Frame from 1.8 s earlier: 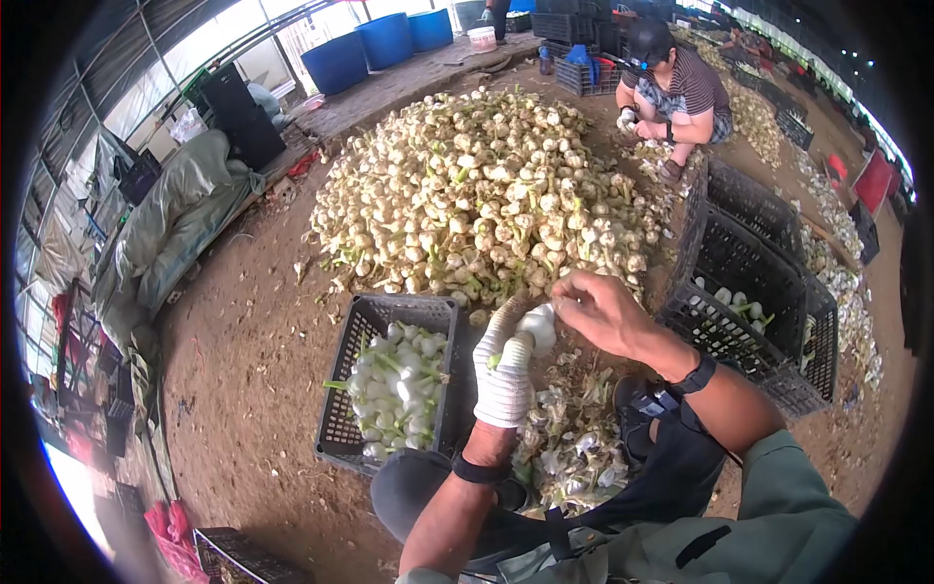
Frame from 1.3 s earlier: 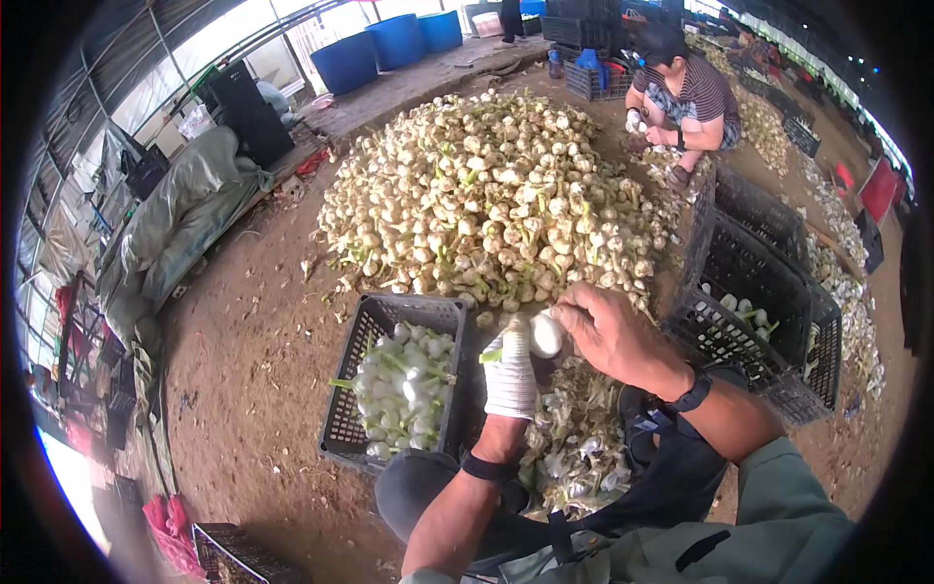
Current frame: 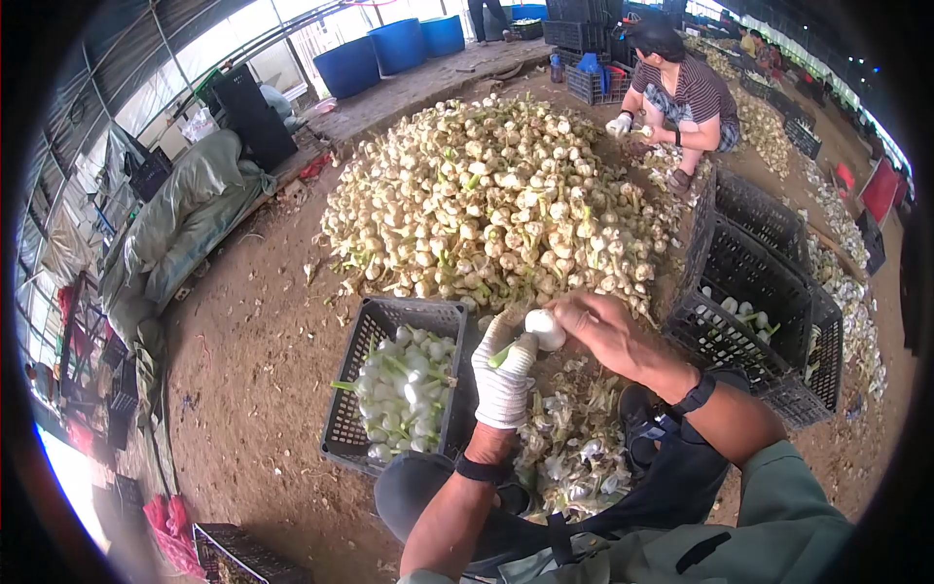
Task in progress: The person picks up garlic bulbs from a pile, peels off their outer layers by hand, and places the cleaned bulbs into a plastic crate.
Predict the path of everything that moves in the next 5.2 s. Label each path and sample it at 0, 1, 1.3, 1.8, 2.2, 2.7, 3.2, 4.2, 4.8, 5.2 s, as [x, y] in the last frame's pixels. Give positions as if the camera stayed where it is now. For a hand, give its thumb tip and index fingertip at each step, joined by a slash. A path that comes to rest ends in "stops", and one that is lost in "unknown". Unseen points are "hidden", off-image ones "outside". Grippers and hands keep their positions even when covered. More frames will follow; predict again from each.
garlic bulb with green stem: [544, 328] [545, 329] [547, 331] [538, 328] [524, 328] hidden hidden hidden hidden hidden
garlic bulb with green stem: hidden hidden hidden hidden hidden hidden hidden [532, 330] [557, 314] [604, 300]
left hand: [532, 332]/[523, 305] [526, 322]/[540, 315] [526, 322]/[540, 317] [515, 321]/[525, 312] [497, 322]/[508, 313] [438, 325]/[483, 320] [474, 298]/[498, 308] [526, 326]/[530, 305] [576, 328]/[542, 291] [618, 311]/[584, 278]
right hand: [555, 313]/[551, 312] [562, 307]/[558, 312] [562, 308]/[563, 313] [561, 308]/[554, 305] [561, 322]/[547, 307] [605, 279]/[602, 266] [568, 258]/[559, 239] [560, 347]/[522, 309] [571, 287]/[571, 285] [620, 274]/[627, 290]

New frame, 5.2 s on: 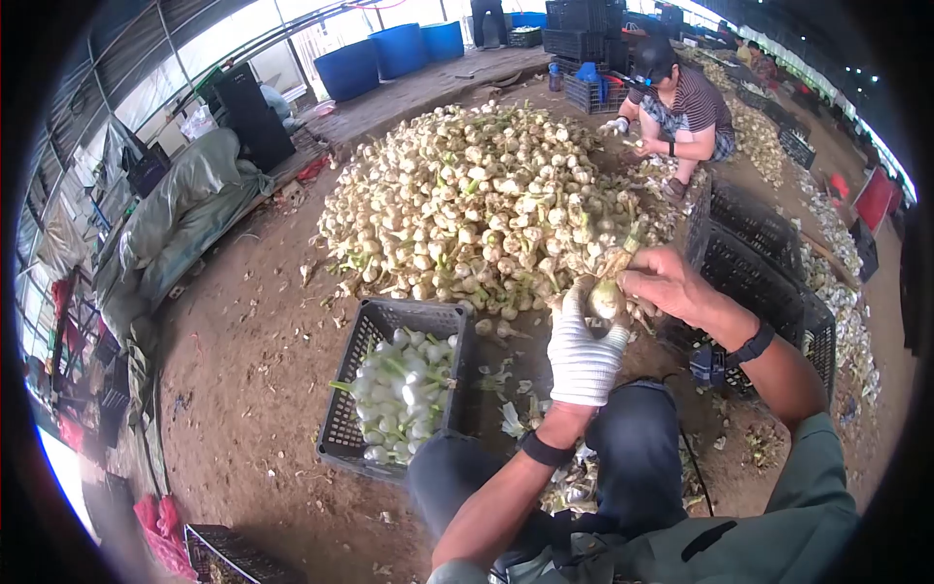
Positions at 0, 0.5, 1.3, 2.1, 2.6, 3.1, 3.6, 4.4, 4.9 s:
garlic bulb with green stem: [607, 299] [646, 302] [566, 269] [575, 262] [584, 262] [583, 269] [581, 255] [515, 282] [565, 286]
left hand: [619, 311]/[588, 279] [661, 311]/[626, 274] [579, 273]/[545, 246] [529, 250]/[565, 242] [589, 247]/[569, 236] [549, 249]/[568, 254] [593, 253]/[557, 243] [476, 260]/[500, 250] [551, 281]/[558, 242]
right hand: [622, 274]/[629, 290] [665, 276]/[658, 287] [581, 243]/[577, 253] [606, 226]/[589, 223] [604, 241]/[592, 246] [604, 242]/[590, 250] [596, 261]/[594, 263] [613, 265]/[610, 272] [598, 303]/[587, 313]

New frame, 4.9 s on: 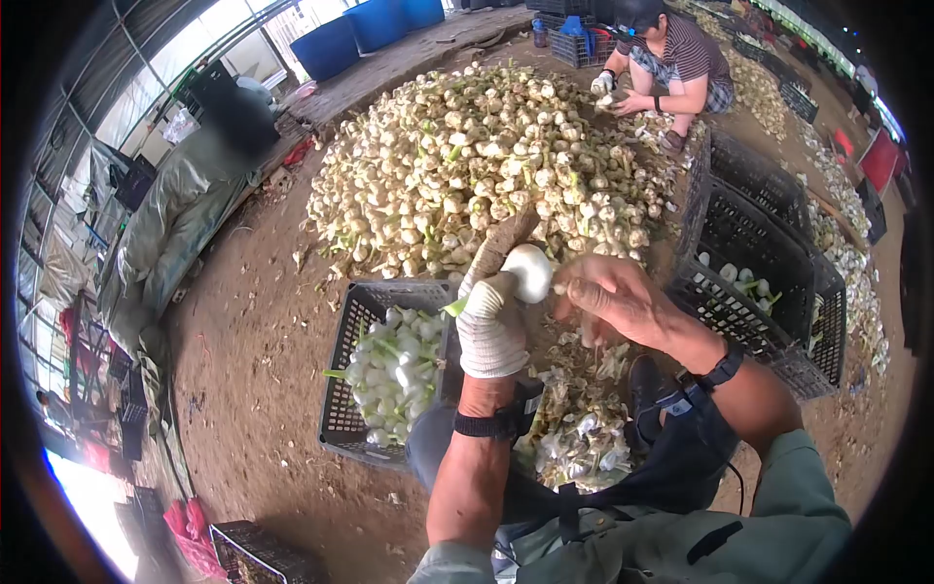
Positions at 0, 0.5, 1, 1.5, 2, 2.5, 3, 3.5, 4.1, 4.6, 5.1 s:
garlic bulb with green stem: [527, 273] [559, 264] [556, 270] [554, 268] [550, 267] [549, 266] [554, 273] [549, 273] [533, 273] [555, 277] [566, 279]
left hand: [507, 271]/[519, 220] [538, 247]/[541, 231] [539, 250]/[538, 233] [556, 255]/[535, 231] [555, 257]/[535, 237] [554, 255]/[532, 235] [529, 251]/[540, 244] [514, 250]/[538, 243] [505, 247]/[517, 238] [529, 255]/[538, 244] [536, 244]/[554, 256]
right hand: [567, 292]/[561, 298] [579, 278]/[576, 245] [582, 270]/[585, 262] [576, 276]/[582, 257] [578, 281]/[582, 255] [578, 276]/[593, 261] [593, 255]/[598, 249] [594, 250]/[595, 248] [575, 270]/[581, 264] [584, 254]/[594, 247] [577, 249]/[588, 246]

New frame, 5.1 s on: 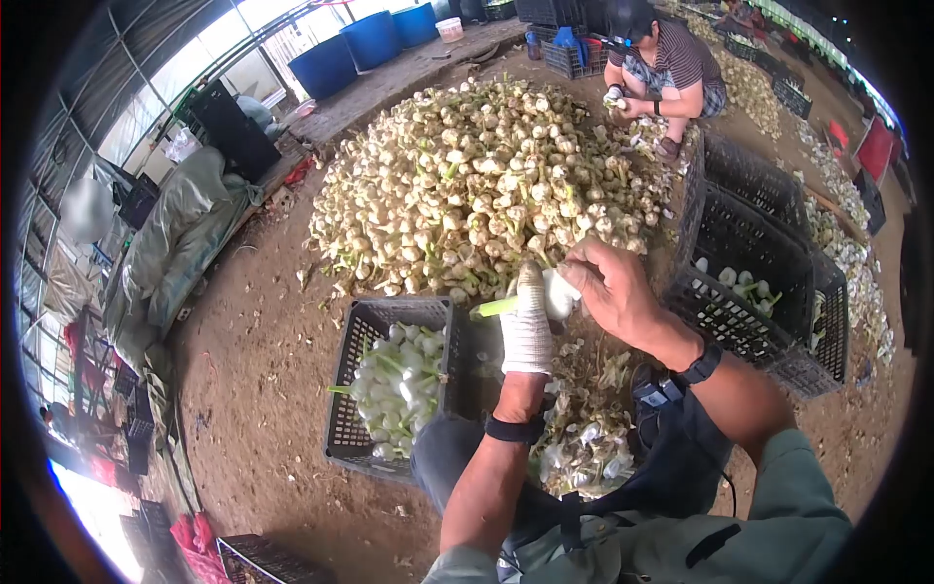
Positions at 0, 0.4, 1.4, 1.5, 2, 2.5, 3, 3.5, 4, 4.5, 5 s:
garlic bulb with green stem: [556, 293] [529, 311] hidden hidden hidden hidden hidden hidden hidden hidden hidden
garlic bulb with green stem: hidden hidden hidden hidden hidden hidden [534, 328] [557, 339] [552, 340] stops
left hand: [526, 261]/[546, 271] [486, 280]/[541, 277] [420, 415]/[483, 378] [387, 450]/[474, 394] [439, 284]/[476, 278] [444, 300]/[471, 303] [513, 324]/[518, 311] [568, 350]/[546, 314] [568, 355]/[542, 322] [563, 350]/[533, 319] [530, 332]/[545, 321]
right hand: [565, 264]/[577, 260] [592, 270]/[595, 270] [634, 407]/[645, 392] [631, 411]/[639, 393] [566, 328]/[571, 311] [545, 311]/[551, 300] [534, 312]/[551, 315] [573, 321]/[588, 328] [566, 326]/[586, 333] [568, 329]/[574, 338] [565, 317]/[563, 330]

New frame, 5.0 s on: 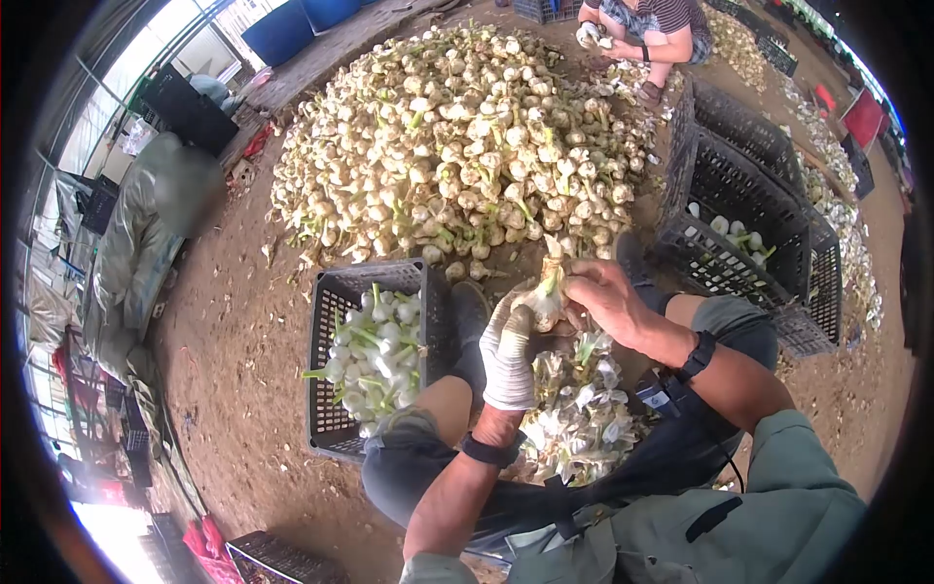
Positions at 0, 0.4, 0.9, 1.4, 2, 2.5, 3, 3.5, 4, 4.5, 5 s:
garlic bulb with green stem: [544, 305] [539, 310] [536, 316] [535, 316] [578, 295] [566, 270] [492, 329] [528, 337] [550, 350] [552, 340] [508, 342]
left hand: [522, 303]/[538, 286] [544, 309]/[525, 284] [502, 303]/[541, 300] [491, 289]/[559, 278] [514, 298]/[558, 301] [535, 303]/[533, 277] [462, 315]/[480, 301] [488, 309]/[522, 281] [532, 317]/[541, 286] [531, 305]/[541, 292] [473, 315]/[514, 286]
right hand: [562, 281]/[560, 297] [561, 291]/[567, 297] [554, 290]/[545, 300] [557, 289]/[546, 293] [625, 279]/[601, 249] [606, 265]/[593, 235] [583, 307]/[578, 305] [558, 359]/[556, 330] [569, 344]/[565, 337] [570, 346]/[579, 338] [593, 322]/[595, 317]

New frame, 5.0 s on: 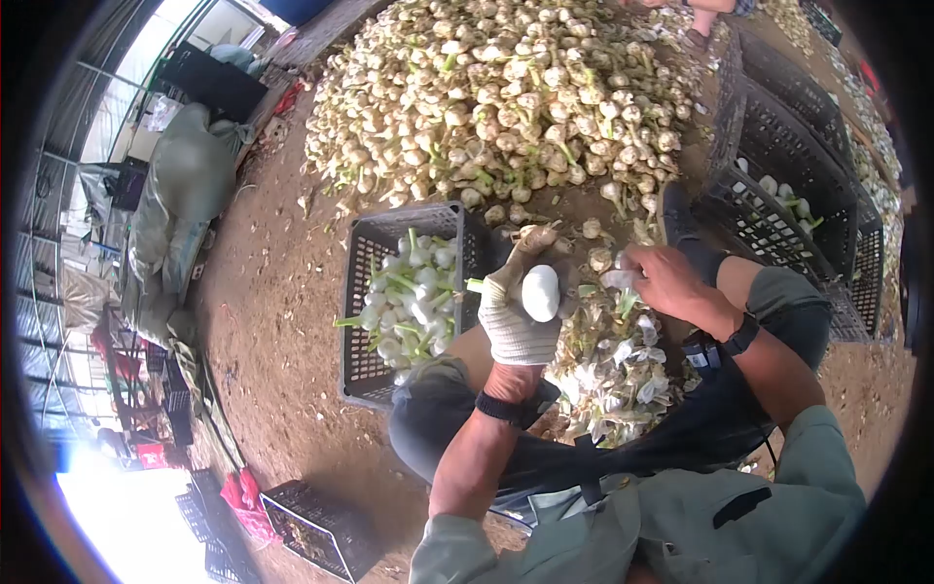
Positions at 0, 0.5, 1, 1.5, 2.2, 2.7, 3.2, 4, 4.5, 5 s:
garlic bulb with green stem: [540, 292] [372, 286] hidden hidden hidden hidden hidden hidden hidden hidden
garlic bulb with green stem: [600, 260] [600, 260] [593, 257] [607, 242] [616, 253] [601, 249] [588, 258] [600, 266] [600, 256] [553, 267]
left hand: [502, 261]/[548, 231] [360, 293]/[394, 247] [417, 252]/[457, 224] [616, 256]/[600, 218] [631, 271]/[595, 231] [622, 260]/[585, 228] [556, 234]/[600, 241] [576, 240]/[570, 216] [612, 259]/[585, 217] [503, 236]/[554, 220]
right hand: [634, 274]/[637, 269] [626, 307]/[632, 300] [601, 255]/[607, 247] [644, 231]/[633, 221] [630, 239]/[635, 251] [621, 231]/[628, 249] [618, 234]/[605, 234] [611, 247]/[604, 260] [618, 240]/[611, 233] [632, 303]/[614, 276]

